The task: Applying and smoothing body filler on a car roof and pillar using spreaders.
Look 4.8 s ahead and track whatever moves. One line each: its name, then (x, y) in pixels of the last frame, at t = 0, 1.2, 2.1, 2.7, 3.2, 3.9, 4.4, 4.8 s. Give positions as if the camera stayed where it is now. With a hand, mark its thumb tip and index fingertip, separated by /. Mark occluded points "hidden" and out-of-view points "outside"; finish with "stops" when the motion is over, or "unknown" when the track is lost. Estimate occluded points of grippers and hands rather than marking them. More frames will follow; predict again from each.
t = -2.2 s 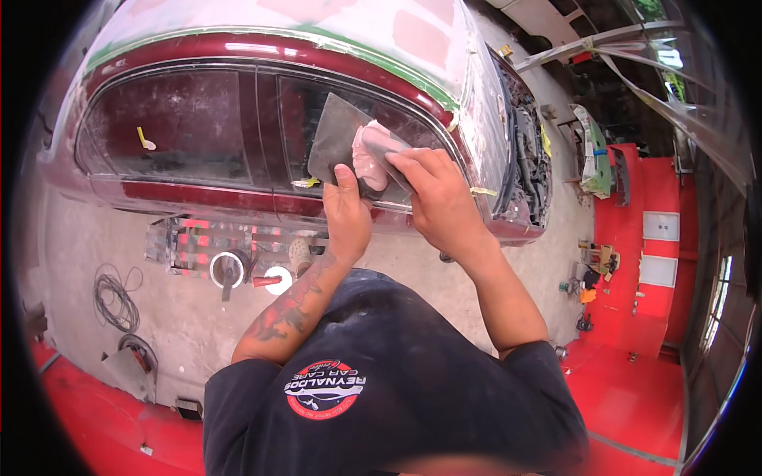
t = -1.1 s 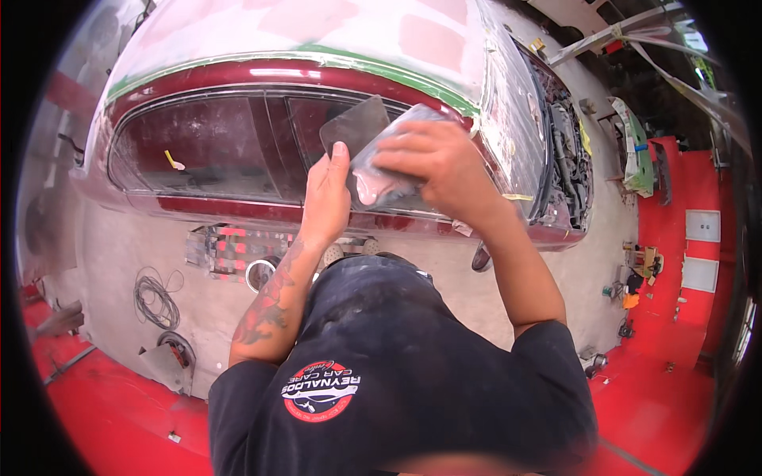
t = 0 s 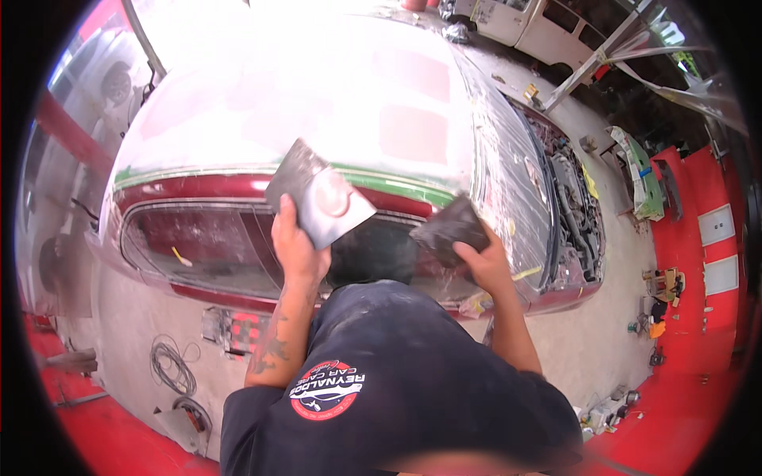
metal spreader used as a filler palette: (319, 194) (349, 81) (362, 84) (361, 74) (351, 80) (390, 79) (437, 101) (473, 117)
metal applicator spreader: (450, 230) (395, 87) (389, 86) (401, 102) (395, 91) (415, 129) (439, 135) (468, 150)
left hand: (282, 197)/(302, 181) (330, 77)/(345, 78) (345, 84)/(361, 86) (340, 71)/(356, 72) (331, 75)/(344, 77) (374, 82)/(379, 83) (354, 108)/(346, 93) (348, 63)/(332, 50)
right hand: (459, 246)/(462, 221) (398, 101)/(380, 88) (409, 94)/(389, 78) (411, 101)/(400, 90) (401, 105)/(381, 94) (420, 121)/(418, 111) (451, 119)/(445, 119) (484, 135)/(480, 135)

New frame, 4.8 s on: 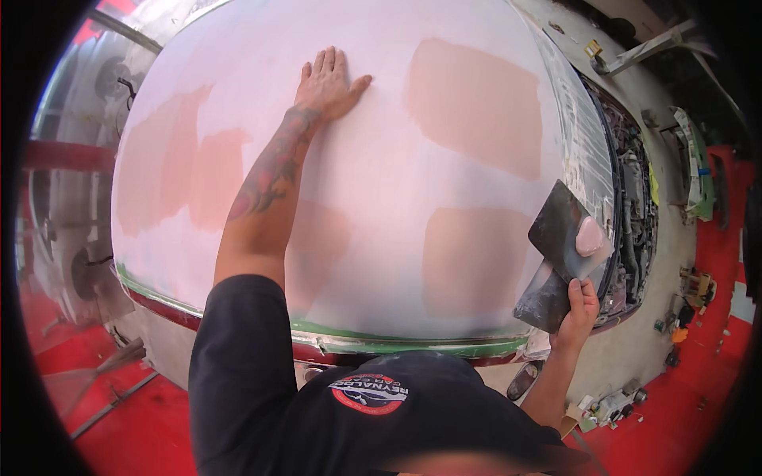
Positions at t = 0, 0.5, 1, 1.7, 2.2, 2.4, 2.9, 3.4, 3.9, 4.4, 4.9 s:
metal spreader used as a filler palette: (570, 232) (582, 236) (585, 237) (593, 262) (579, 237) (575, 234) (581, 233) (602, 255) (597, 255) (586, 241) (588, 245)
metal applicator spreader: (545, 299) (554, 296) (556, 299) (560, 315) (552, 301) (548, 300) (553, 301) (568, 315) (564, 317) (557, 306) (560, 308)
left hand: (366, 79)/(335, 51) (347, 119)/(320, 84) (338, 210)/(310, 166) (479, 223)/(490, 176) (352, 68)/(326, 43) (339, 63)/(314, 40) (329, 147)/(302, 111) (432, 197)/(411, 147) (452, 173)/(434, 124) (488, 227)/(493, 176) (399, 214)/(393, 160)
right hand: (575, 280)/(569, 273) (584, 283)/(576, 280) (586, 284)/(580, 283) (590, 306)/(585, 300) (584, 284)/(578, 275) (580, 281)/(573, 274) (585, 284)/(579, 277) (600, 302)/(595, 293) (596, 301)/(591, 292) (590, 289)/(584, 283) (590, 290)/(585, 282)

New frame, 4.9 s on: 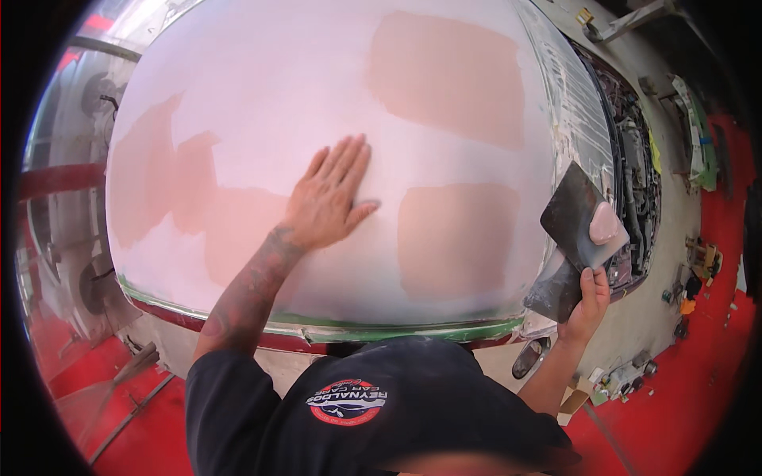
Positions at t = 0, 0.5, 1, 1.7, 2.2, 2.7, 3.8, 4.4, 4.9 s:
metal spreader used as a filler palette: (583, 219) (560, 185) (416, 138) (207, 166) (176, 273) (199, 331) (195, 338) (184, 312) (203, 167)
metal applicator spreader: (555, 288) (537, 263) (430, 236) (239, 137) (252, 76) (278, 76) (298, 72) (355, 62) (237, 137)
left hand: (373, 198)/(362, 142) (303, 62)/(277, 41) (336, 206)/(324, 161) (186, 176)/(197, 156) (160, 291)/(160, 266) (188, 343)/(190, 317) (185, 347)/(185, 329) (171, 321)/(175, 297) (184, 180)/(197, 163)
right hand: (587, 269)/(581, 259) (571, 239)/(564, 231) (456, 196)/(446, 188) (272, 135)/(235, 151) (274, 56)/(252, 74) (293, 61)/(272, 81) (333, 59)/(296, 83) (389, 57)/(342, 67) (265, 144)/(230, 155)

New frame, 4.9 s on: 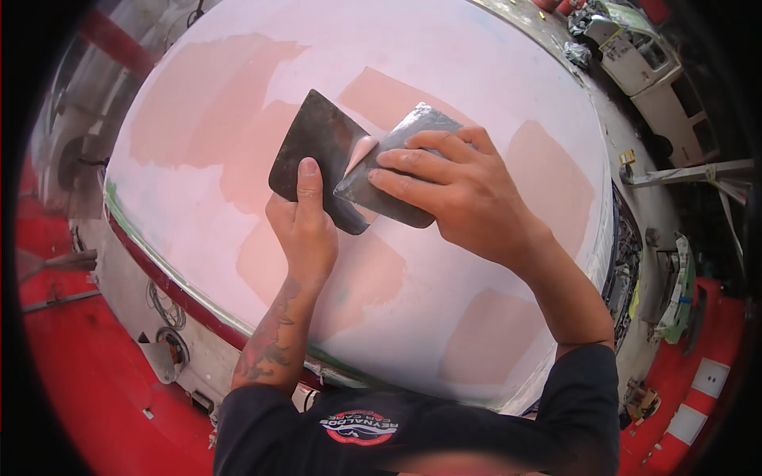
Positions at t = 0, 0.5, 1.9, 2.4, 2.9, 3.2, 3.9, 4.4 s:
metal spreader used as a filler palette: (324, 157) (169, 315) (166, 318) (162, 312) (308, 172) (347, 153) (166, 294) (166, 299)
metal applicator spreader: (402, 164) (420, 63) (444, 83) (495, 119) (473, 140) (425, 154) (363, 100) (364, 100)
left hand: (297, 157)/(312, 144) (154, 316)/(162, 290) (153, 324)/(156, 305) (149, 321)/(152, 301) (262, 178)/(275, 162) (329, 152)/(341, 139) (148, 309)/(152, 292) (152, 311)/(154, 293)
right hand: (424, 191)/(387, 179) (455, 66)/(424, 62) (480, 90)/(438, 85) (529, 138)/(486, 124) (502, 155)/(471, 134) (448, 178)/(406, 162) (395, 98)/(360, 101) (396, 96)/(360, 102)

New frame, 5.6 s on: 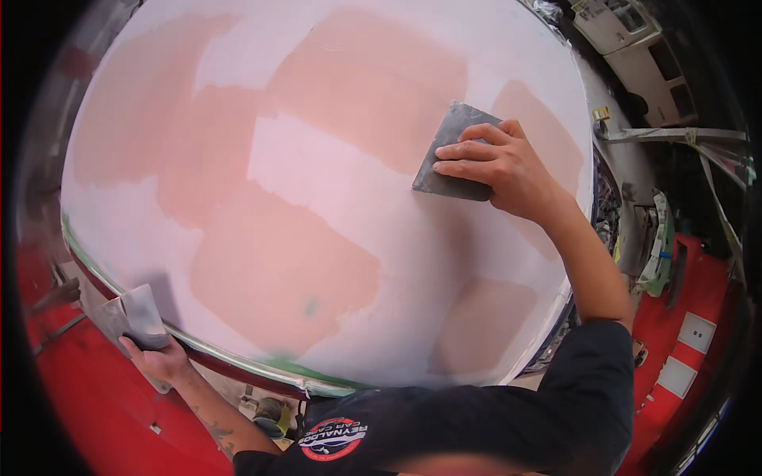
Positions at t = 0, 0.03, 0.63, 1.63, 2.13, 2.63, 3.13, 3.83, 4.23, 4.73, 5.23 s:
metal spreader used as a filler palette: (135, 318) (132, 316) (338, 193) (122, 289) (123, 287) (132, 274) (275, 201) (139, 235) (124, 277) (130, 293) (131, 295)
metal applicator spreader: (457, 152) (464, 154) (487, 194) (473, 79) (472, 73) (418, 177) (354, 275) (397, 204) (418, 3) outside outside
left hand: (120, 336)/(124, 316) (120, 333)/(124, 312) (283, 167)/(314, 142) (105, 306)/(111, 282) (106, 304)/(112, 279) (111, 288)/(124, 258) (234, 195)/(273, 170) (106, 252)/(123, 210) (106, 289)/(115, 262) (108, 304)/(124, 272) (110, 308)/(124, 278)
right hand: (485, 173)/(442, 166) (492, 174)/(449, 165) (488, 220)/(455, 197) (502, 101)/(479, 81) (500, 101)/(478, 79) (440, 203)/(418, 168) (373, 301)/(323, 294) (454, 224)/(407, 196) (445, 29)/(427, 9) (383, 1)/(377, 0) outside/(383, 1)

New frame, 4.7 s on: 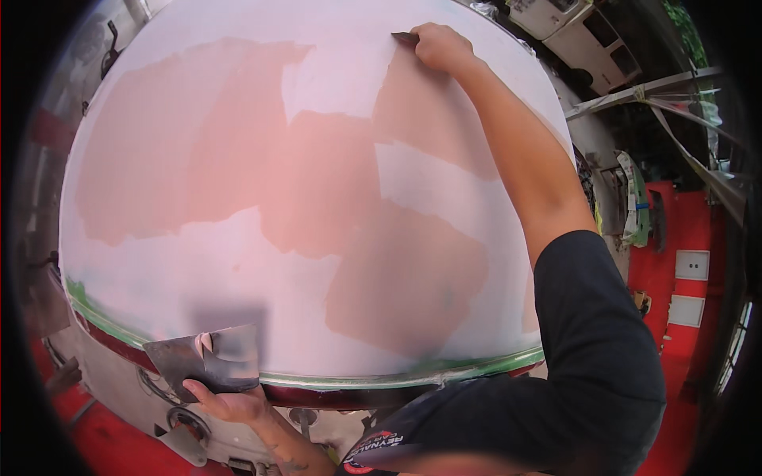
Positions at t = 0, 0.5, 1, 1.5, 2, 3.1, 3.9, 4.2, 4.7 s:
metal spreader used as a filler palette: (205, 362) (204, 363) (202, 359) (273, 320) (470, 259) (207, 369) (203, 400) stops
metal applicator spreader: (406, 39) (408, 31) (371, 91) (424, 227) (571, 317) (551, 87) (434, 38) (404, 33) (455, 57)
left hand: (181, 382)/(187, 340) (182, 386)/(186, 347) (180, 381)/(183, 339) (228, 340)/(234, 306) (425, 256)/(451, 219) (192, 396)/(187, 370) (197, 419)/(189, 400) (196, 422)/(188, 402) (194, 416)/(183, 396)
right hand: (426, 44)/(412, 41) (425, 39)/(411, 40) (404, 105)/(379, 95) (451, 243)/(410, 234) (559, 352)/(557, 354) (558, 103)/(543, 79) (460, 36)/(426, 33) (426, 29)/(404, 29) (486, 64)/(450, 59)

